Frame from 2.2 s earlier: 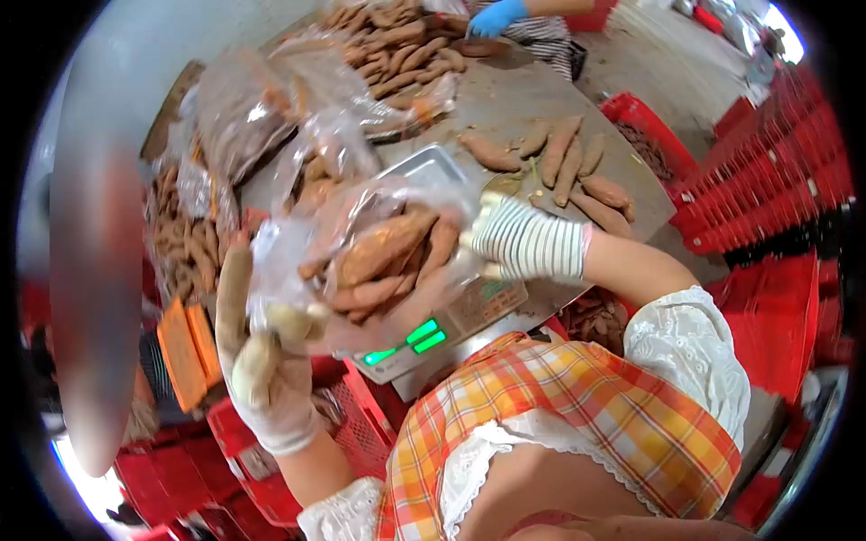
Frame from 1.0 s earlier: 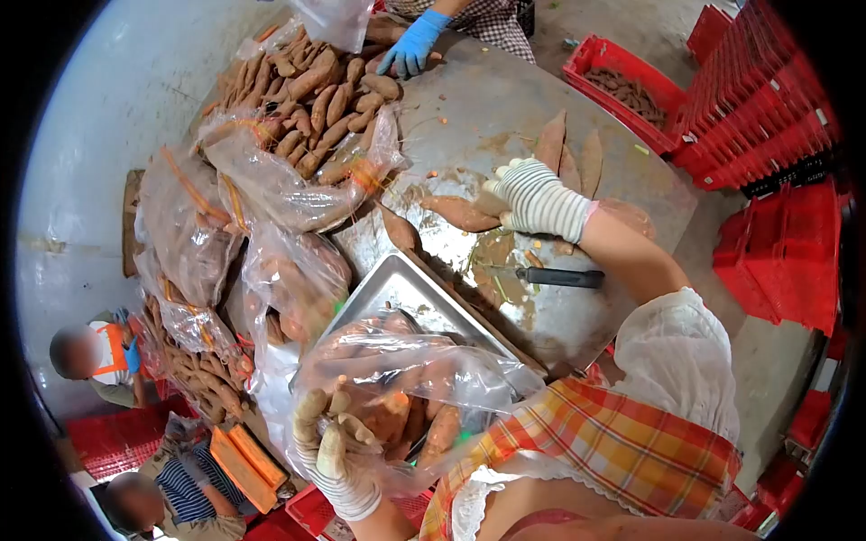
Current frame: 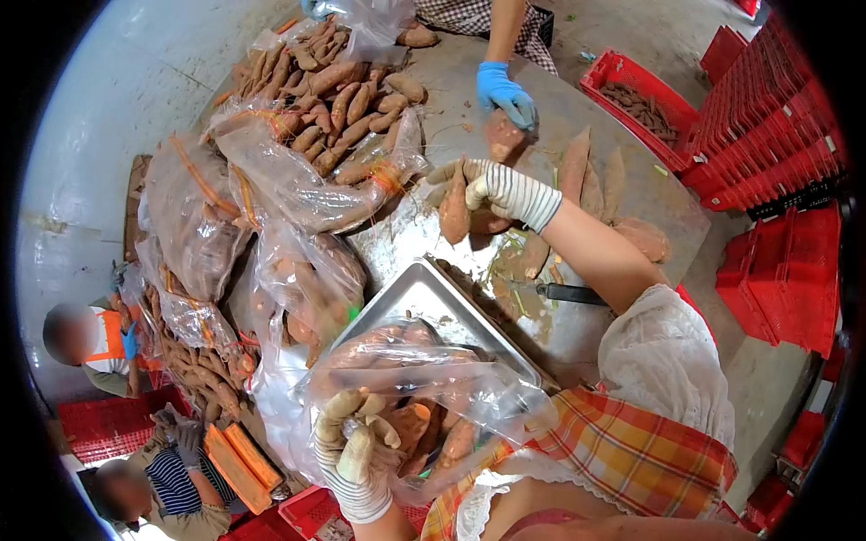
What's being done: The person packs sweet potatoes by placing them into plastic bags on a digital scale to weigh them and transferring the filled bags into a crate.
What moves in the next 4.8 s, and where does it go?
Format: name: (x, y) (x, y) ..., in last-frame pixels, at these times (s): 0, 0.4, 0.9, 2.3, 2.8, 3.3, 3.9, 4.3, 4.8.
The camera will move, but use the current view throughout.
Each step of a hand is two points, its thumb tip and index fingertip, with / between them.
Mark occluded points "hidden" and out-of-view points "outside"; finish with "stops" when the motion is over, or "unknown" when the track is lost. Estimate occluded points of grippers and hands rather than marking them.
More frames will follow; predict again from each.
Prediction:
clear plastic bag of long sweet potatoes: (417, 406) (417, 406) (411, 403) (404, 401) (390, 402) (403, 400) (396, 396) (392, 393) (391, 400)
small tapered sweet potato: (455, 210) (554, 205) (591, 151) hidden hidden hidden hidden hidden hidden
long thin sweet potato: hidden hidden hidden (355, 170) (330, 141) (359, 170) stops
left hand: (361, 431)/(349, 397) (362, 434)/(350, 397) (364, 432)/(350, 395) (360, 429)/(350, 391) (362, 429)/(353, 392) (360, 427)/(354, 392) (360, 421)/(345, 381) (354, 416)/(341, 376) (354, 409)/(346, 378)
right hand: (471, 203)/(432, 181) (541, 178)/(529, 192) (586, 121)/(581, 121) (386, 166)/(381, 155) (345, 155)/(346, 127) (354, 157)/(358, 152) (384, 103)/(388, 99) (413, 93)/(418, 74) (407, 97)/(412, 80)

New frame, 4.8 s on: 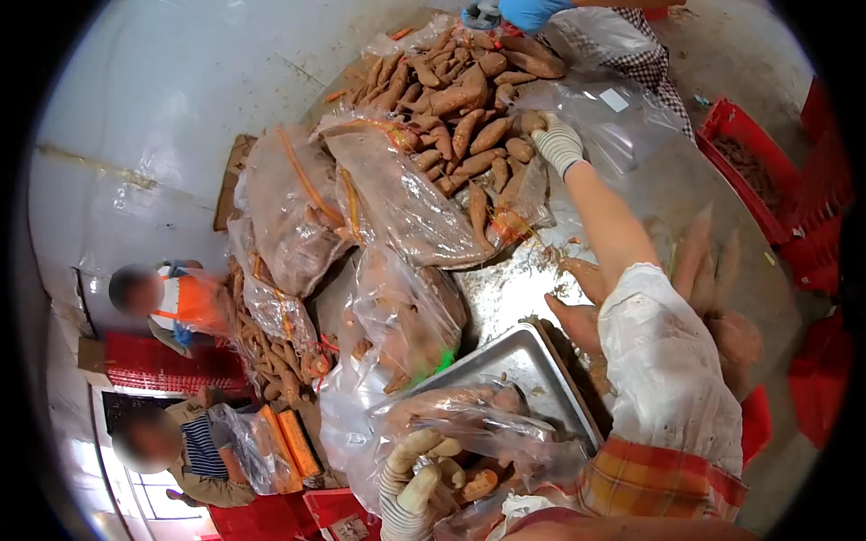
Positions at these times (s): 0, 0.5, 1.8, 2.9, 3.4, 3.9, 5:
clear plastic bag of long sweet potatoes: (460, 449) (472, 459) (472, 459) (423, 486) (449, 466) (398, 510) (475, 457)
oval tan sweet potato: (530, 123) (518, 374) (491, 532) outside hidden hidden hidden
left hand: (430, 470)/(429, 436) (459, 491)/(453, 429) (495, 539)/(451, 539) outside outside outside outside
right hand: (534, 136)/(540, 117) (593, 398)/(548, 325) outside/(502, 481) outside/(385, 515) (552, 495)/(555, 464) outside (689, 269)/(671, 176)

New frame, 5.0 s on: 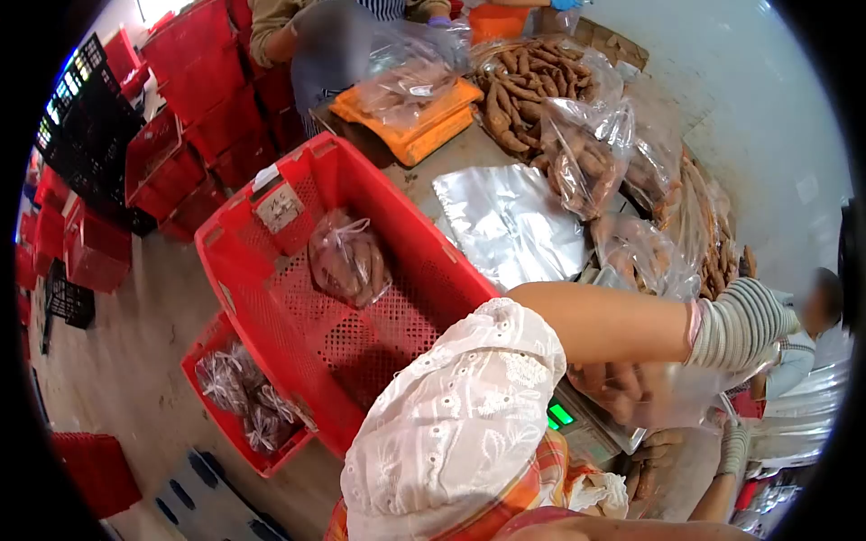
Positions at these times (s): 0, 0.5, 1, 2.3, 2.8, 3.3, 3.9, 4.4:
clear plastic bag of long sweet potatoes: (639, 379) (662, 380) (659, 390) (619, 344) (620, 339) (644, 352) (640, 364) (368, 273)
left hand: (772, 346)/(775, 331) (772, 377)/(782, 333) (735, 412)/(754, 360) (697, 368)/(725, 332) (687, 380)/(704, 355) (697, 322)/(699, 313) (676, 322)/(672, 313) (380, 237)/(370, 240)
right hand: (726, 423)/(750, 404) (760, 405)/(754, 390) (735, 386)/(777, 377) (664, 389)/(669, 370) (682, 379)/(685, 355) (650, 426)/(650, 419) (763, 340)/(750, 325) (701, 310)/(685, 296)

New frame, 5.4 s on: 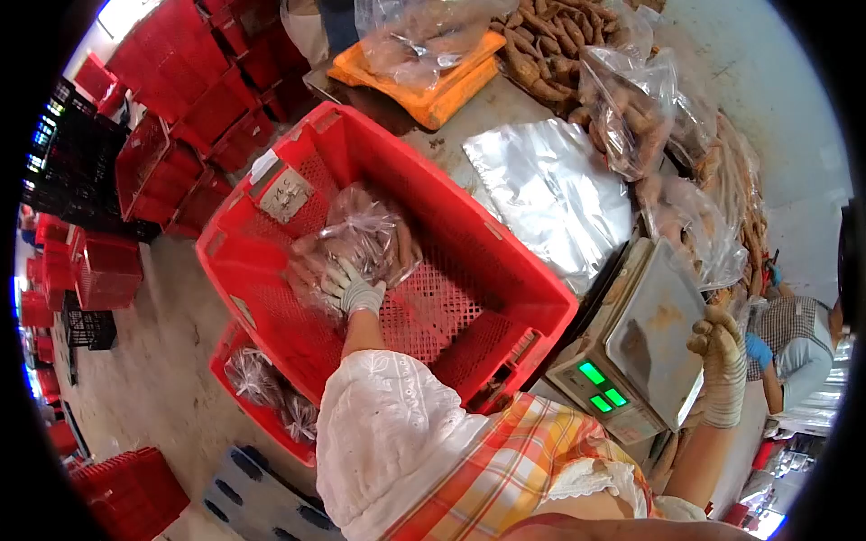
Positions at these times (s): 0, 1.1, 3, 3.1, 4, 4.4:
clear plastic bag of long sweet potatoes: (338, 268) (407, 300) stops
clear plastic bag of plump sweet potatoes: (690, 230) (690, 230) hidden hidden (751, 404) (756, 408)
large long sweet potato: hidden hidden hidden hidden (759, 439) (696, 412)
left hand: (376, 281)/(335, 258) (563, 262)/(547, 222) unknown
right hand: (721, 330)/(711, 313) (736, 328)/(744, 316) unknown

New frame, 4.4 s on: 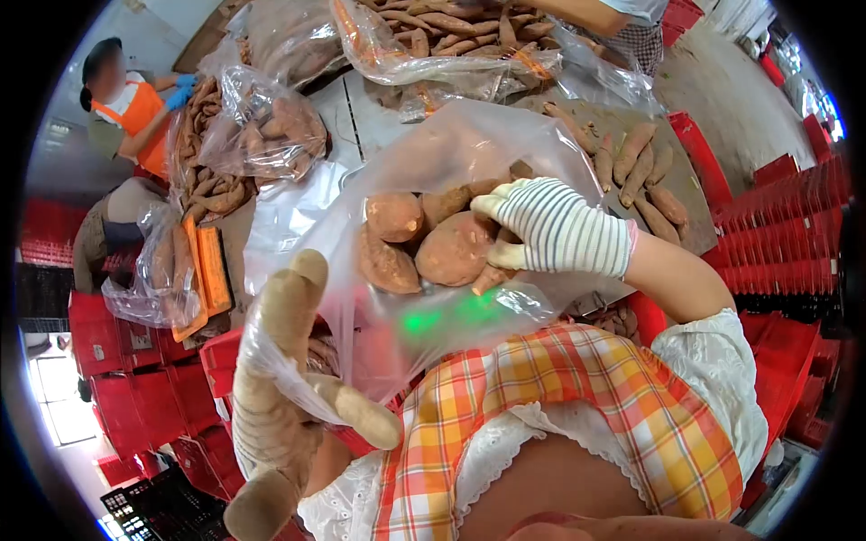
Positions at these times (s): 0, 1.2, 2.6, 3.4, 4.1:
clear plastic bag of plump sweet potatoes: (453, 230) (473, 215) (455, 196) stops
large long sweet potato: (503, 257) (541, 179) (568, 195) (575, 205) (572, 207)
left hand: (215, 532)/(272, 273) (249, 423)/(317, 248) (513, 263)/(501, 214) (546, 270)/(525, 212) (544, 267)/(528, 217)
right hand: (501, 251)/(490, 215) (578, 156)/(529, 145) (599, 213)/(555, 159) (604, 221)/(570, 170) (612, 202)/(556, 179)

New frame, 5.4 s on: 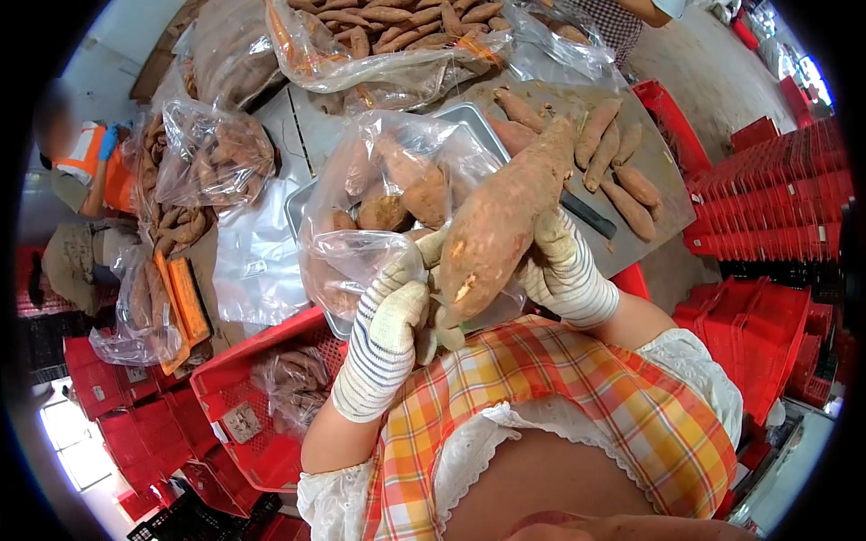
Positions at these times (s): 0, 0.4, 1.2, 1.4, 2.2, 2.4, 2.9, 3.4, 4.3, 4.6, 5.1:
clear plastic bag of plump sweet potatoes: (392, 214) (392, 214) (367, 253) (339, 262) (327, 280) (353, 266) (353, 250) stops
large long sweet potato: (503, 223) (511, 220) (424, 293) (422, 281) (467, 256) (466, 279) (474, 272) hidden hidden hidden hidden
left hand: (424, 277)/(451, 237) (445, 275)/(448, 227) (174, 429)/(195, 270) (184, 445)/(189, 287) (274, 448)/(257, 326) (268, 379)/(266, 308) (193, 378)/(195, 377) (181, 413)/(176, 445) (164, 426)/(171, 442) (161, 387)/(174, 408) (164, 380)/(147, 396)
right hand: (539, 215)/(504, 183) (529, 229)/(503, 187) (464, 294)/(430, 252) (471, 292)/(435, 252) (488, 291)/(475, 231) (491, 298)/(447, 241) (486, 294)/(456, 238) (458, 270)/(449, 251) (486, 237)/(481, 241) (491, 232)/(489, 234) (517, 232)/(521, 222)

